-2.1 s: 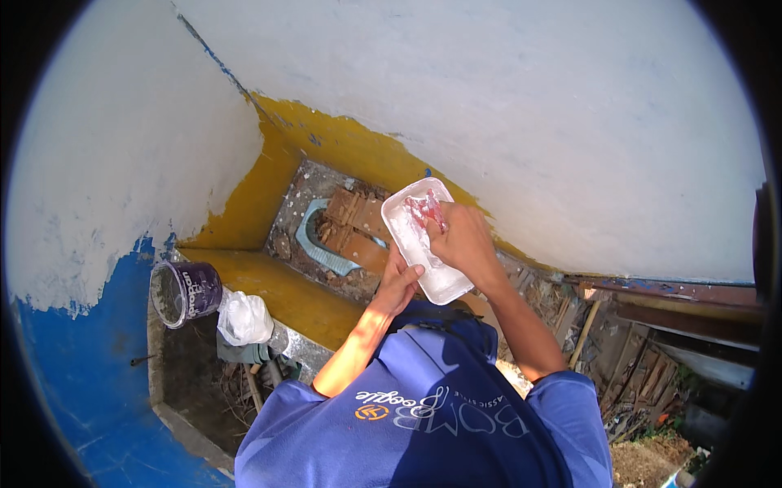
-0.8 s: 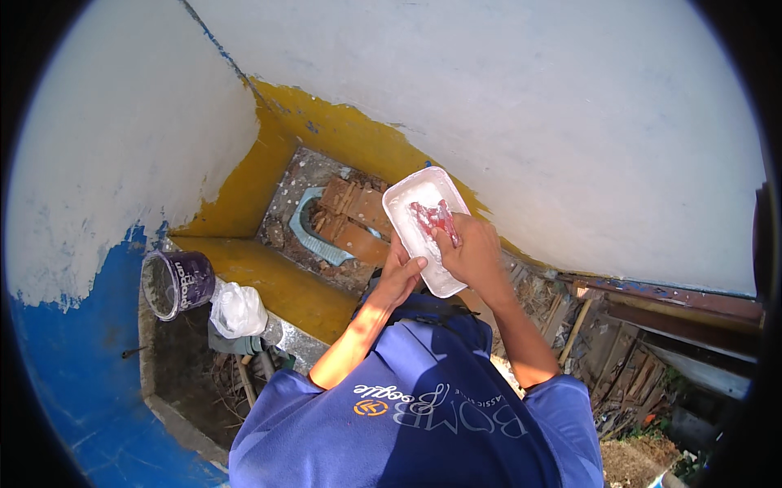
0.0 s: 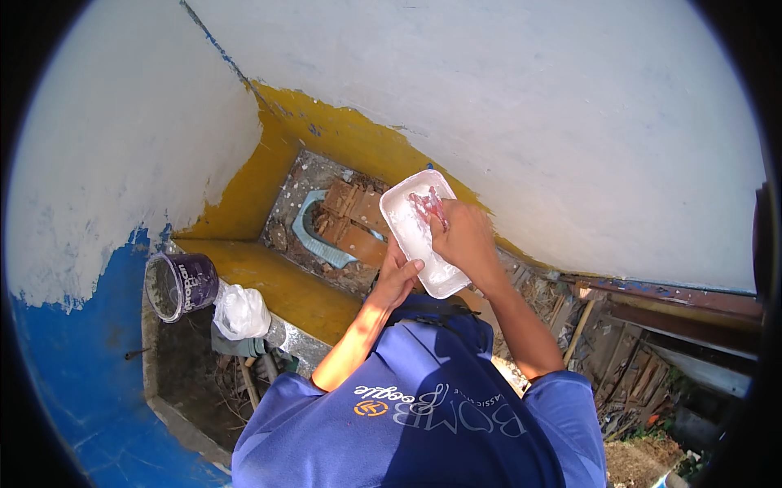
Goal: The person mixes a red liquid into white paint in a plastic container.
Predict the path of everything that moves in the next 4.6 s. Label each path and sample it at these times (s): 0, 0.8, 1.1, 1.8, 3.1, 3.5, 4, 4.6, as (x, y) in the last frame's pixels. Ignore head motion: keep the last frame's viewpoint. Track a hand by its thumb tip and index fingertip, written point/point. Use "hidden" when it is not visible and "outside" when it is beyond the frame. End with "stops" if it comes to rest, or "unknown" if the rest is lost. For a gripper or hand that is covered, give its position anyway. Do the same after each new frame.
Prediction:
white rectangular plastic tray: (425, 233) (420, 232) (418, 227) (418, 229) (414, 223) (408, 225) (400, 225) (407, 230)
red paint-smeared scraper: (429, 206) (441, 204) (426, 222) (419, 208) (426, 198) (417, 201) (403, 213) (403, 215)
left hand: (422, 264)/(407, 222) (420, 259)/(400, 217) (417, 254)/(400, 216) (415, 256)/(400, 214) (403, 243)/(393, 206) (402, 252)/(390, 210) (399, 251)/(382, 211) (401, 256)/(390, 217)
right hand: (432, 222)/(441, 223) (442, 214)/(449, 217) (432, 232)/(440, 233) (426, 218)/(436, 221) (428, 213)/(440, 218) (420, 218)/(431, 220) (411, 224)/(418, 222) (408, 229)/(418, 230)

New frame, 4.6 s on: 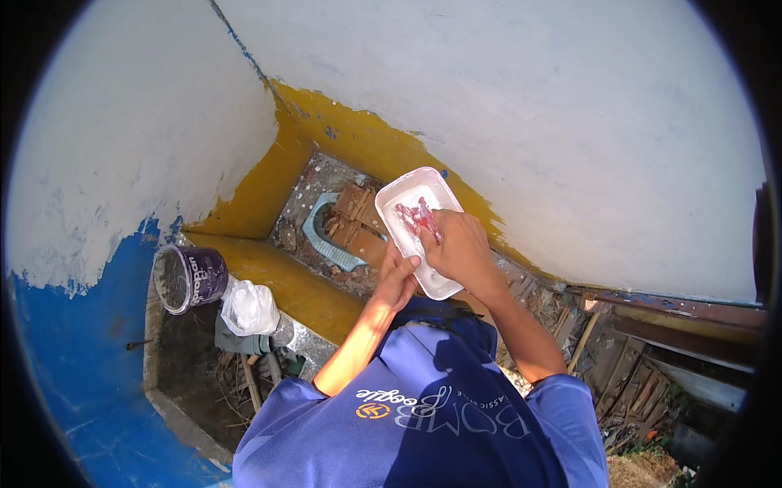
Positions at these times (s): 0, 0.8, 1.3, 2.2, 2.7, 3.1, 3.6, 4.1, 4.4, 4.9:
white rectangular plastic tray: (424, 233) (423, 226) (432, 227) (421, 227) (351, 267) (321, 359) (311, 379) (302, 369) (294, 368) (299, 378)
red paint-smeared scraper: (419, 218) (432, 201) (440, 199) (436, 191) (253, 298) (202, 405) stops
left hand: (418, 257)/(406, 220) (420, 249)/(411, 215) (426, 252)/(411, 212) (416, 251)/(401, 216) (350, 296)/(334, 269) (332, 381)/(319, 365) (320, 400)/(311, 383) (311, 389)/(302, 375) (303, 388)/(294, 374) (307, 395)/(298, 382)
right hand: (426, 231)/(436, 232) (441, 215)/(449, 217) (444, 216)/(453, 218) (437, 210)/(446, 211) (342, 248)/(328, 224) (248, 298)/(240, 296) (259, 305)/(252, 297) (262, 304)/(259, 293) (260, 303)/(256, 295) (260, 305)/(256, 299)

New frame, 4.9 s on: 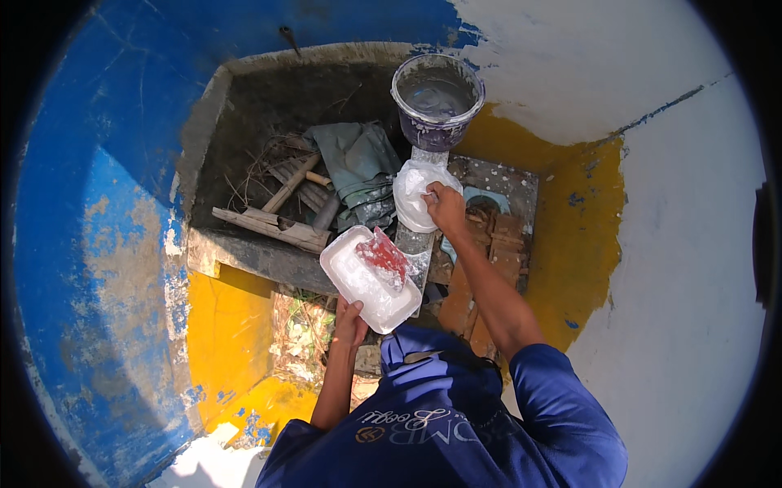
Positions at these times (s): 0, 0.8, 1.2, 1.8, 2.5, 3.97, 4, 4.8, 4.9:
white rectangular plastic tray: (370, 279) (394, 253) (434, 239) (452, 247) (385, 287) (555, 381) (553, 381) (559, 391) (560, 389)
red paint-smeared scraper: (384, 256) (384, 256) (384, 256) (384, 256) (384, 256) (550, 378) (551, 385) (556, 380) (561, 383)
left hand: (361, 302)/(357, 275) (380, 272)/(374, 245) (415, 257)/(414, 226) (432, 265)/(428, 228) (369, 313)/(368, 279) (543, 389)/(557, 362) (542, 389)/(556, 363) (549, 399)/(559, 375) (550, 399)/(559, 375)
right hand: (424, 197)/(428, 189) (456, 197)/(456, 185) (461, 233)/(439, 222) (473, 227)/(457, 217) (440, 185)/(441, 170) (568, 401)/(562, 407) (568, 403)/(562, 409) (570, 409)/(565, 412) (572, 410)/(565, 413)

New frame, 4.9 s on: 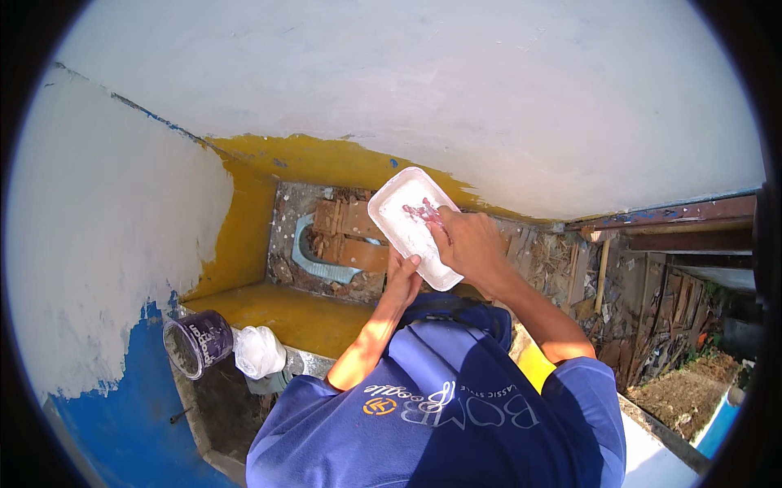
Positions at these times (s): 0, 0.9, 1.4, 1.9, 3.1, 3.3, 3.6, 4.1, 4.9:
white rectangular plastic tray: (419, 228) (424, 222) (416, 227) (409, 229) (408, 235) (408, 239) (409, 237) (403, 238) (412, 233)
red paint-smeared scraper: (424, 213) (418, 206) (400, 208) (388, 223) (383, 225) (382, 239) (376, 220) (374, 211) (386, 216)
left hand: (418, 256)/(409, 222) (425, 248)/(402, 215) (414, 252)/(403, 220) (409, 258)/(395, 221) (410, 259)/(391, 228) (408, 263)/(395, 230) (407, 263)/(391, 228) (402, 262)/(390, 227) (412, 261)/(390, 223)
right hand: (428, 231)/(440, 232) (433, 224)/(441, 226) (422, 226)/(433, 229) (414, 231)/(426, 230) (413, 231)/(421, 233) (415, 240)/(425, 240) (412, 227)/(423, 228) (408, 222)/(417, 225) (417, 223)/(423, 224)

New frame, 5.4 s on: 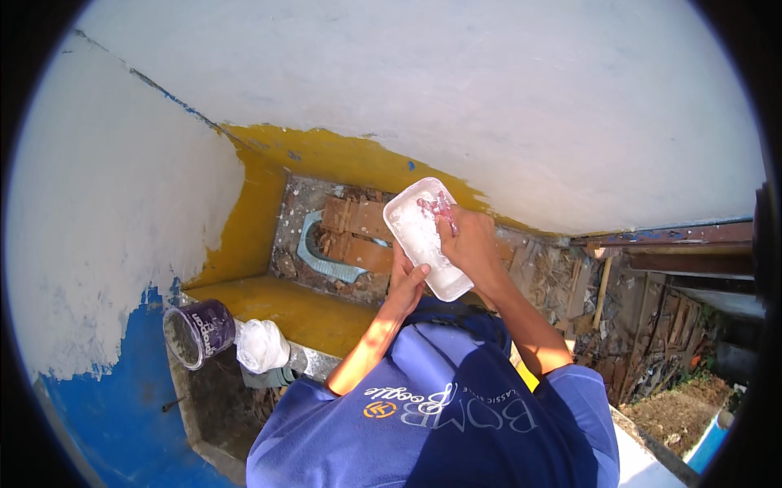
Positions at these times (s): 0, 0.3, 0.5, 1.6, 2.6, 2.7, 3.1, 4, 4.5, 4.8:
white rectangular plastic tray: (429, 239) (425, 239) (426, 239) (424, 231) (416, 230) stops
red paint-smeared scraper: (437, 209) (439, 212) (431, 212) (440, 212) (422, 218) (429, 211) (423, 216) (414, 223) (420, 216) (437, 204)
left hand: (429, 265)/(408, 226) (426, 267)/(406, 228) (426, 266)/(408, 229) (425, 255)/(405, 220) (414, 258)/(409, 225) (413, 257)/(409, 225) (411, 257)/(408, 223) (413, 260)/(409, 227) (415, 259)/(408, 227) (420, 256)/(405, 223)
right hand: (441, 219)/(448, 221) (442, 220)/(450, 223) (439, 220)/(445, 223) (445, 226)/(453, 230) (432, 224)/(440, 228) (433, 226)/(440, 228) (430, 227)/(440, 229) (425, 233)/(435, 235) (426, 230)/(433, 232) (439, 212)/(446, 214)

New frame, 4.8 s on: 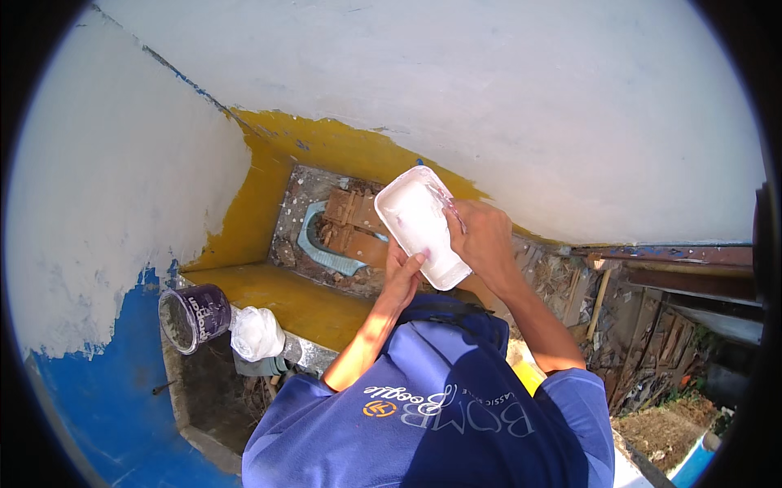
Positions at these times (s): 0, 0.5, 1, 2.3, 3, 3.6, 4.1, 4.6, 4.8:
red paint-smeared scraper: (446, 204) (424, 219) (433, 209) (423, 214) (421, 215) (428, 207) (423, 208) stops
right hand: (448, 212)/(454, 215) (430, 231)/(439, 234) (435, 223)/(443, 225) (430, 224)/(440, 227) stops

